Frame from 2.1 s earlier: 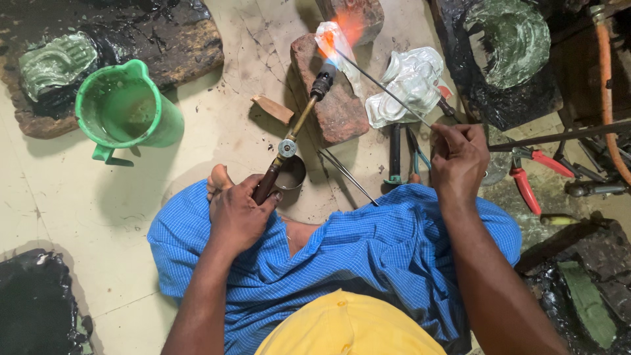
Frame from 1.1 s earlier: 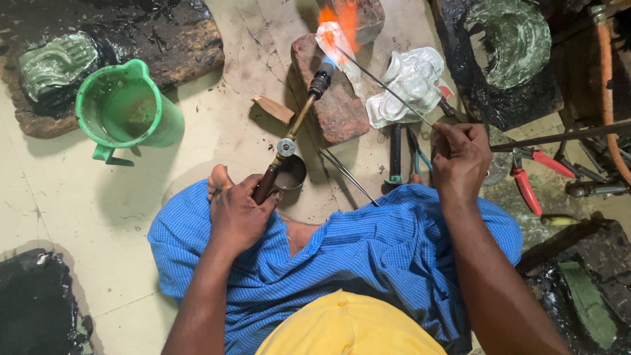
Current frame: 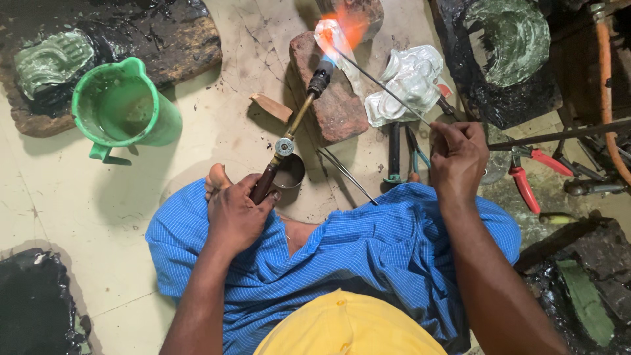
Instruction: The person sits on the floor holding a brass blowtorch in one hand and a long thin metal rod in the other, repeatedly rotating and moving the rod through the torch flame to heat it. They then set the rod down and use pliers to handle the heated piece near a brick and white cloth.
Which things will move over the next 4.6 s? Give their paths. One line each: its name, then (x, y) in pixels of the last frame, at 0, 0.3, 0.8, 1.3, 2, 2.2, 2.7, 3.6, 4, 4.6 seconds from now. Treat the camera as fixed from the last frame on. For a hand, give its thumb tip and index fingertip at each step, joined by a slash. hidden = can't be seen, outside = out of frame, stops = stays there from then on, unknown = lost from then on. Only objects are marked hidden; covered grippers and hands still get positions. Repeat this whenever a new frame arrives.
brass blowtorch: (291, 129) (292, 130) (291, 130) (290, 130) (292, 138) (290, 144) (285, 139) (285, 137) stops
left hand: (277, 196)/(268, 181) (276, 196)/(267, 182) (277, 196)/(268, 182) (278, 195)/(268, 180) (275, 203)/(268, 187) (275, 210)/(267, 195) (275, 205)/(266, 194) (275, 202)/(265, 192) (276, 201)/(265, 188) (276, 198)/(266, 187)

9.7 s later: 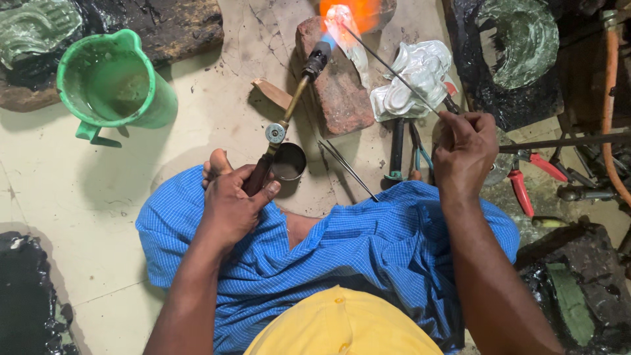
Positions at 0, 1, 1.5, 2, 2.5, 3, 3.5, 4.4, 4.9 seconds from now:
brass blowtorch: (286, 117) (281, 115) (286, 118) (274, 112) (282, 114) (288, 118) (301, 134) (297, 124) (297, 124)
long thin metal rod: (393, 72) (394, 64) (397, 70) (395, 61) (398, 68) (403, 70) (401, 74) (397, 85) (397, 84)
right hand: (449, 131)/(446, 112) (450, 117)/(447, 101) (458, 122)/(453, 109) (451, 110)/(451, 96) (465, 117)/(457, 107) (473, 119)/(462, 109) (464, 128)/(457, 113) (457, 140)/(449, 124) (454, 142)/(450, 125)

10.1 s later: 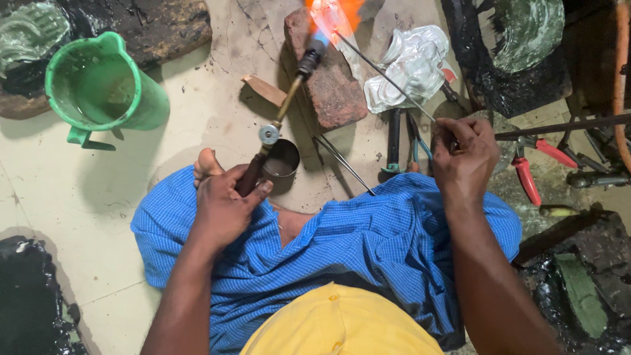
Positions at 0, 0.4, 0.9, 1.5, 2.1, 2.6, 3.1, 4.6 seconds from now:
brass blowtorch: (279, 117) (281, 119) (282, 121) (286, 119) (287, 121) (287, 121) (265, 113) (252, 111)
left hand: (270, 185)/(258, 173) (271, 186)/(259, 172) (270, 187)/(262, 171) (272, 186)/(262, 173) (271, 189)/(261, 173) (271, 189)/(262, 173) (265, 181)/(257, 169) (257, 183)/(254, 176)

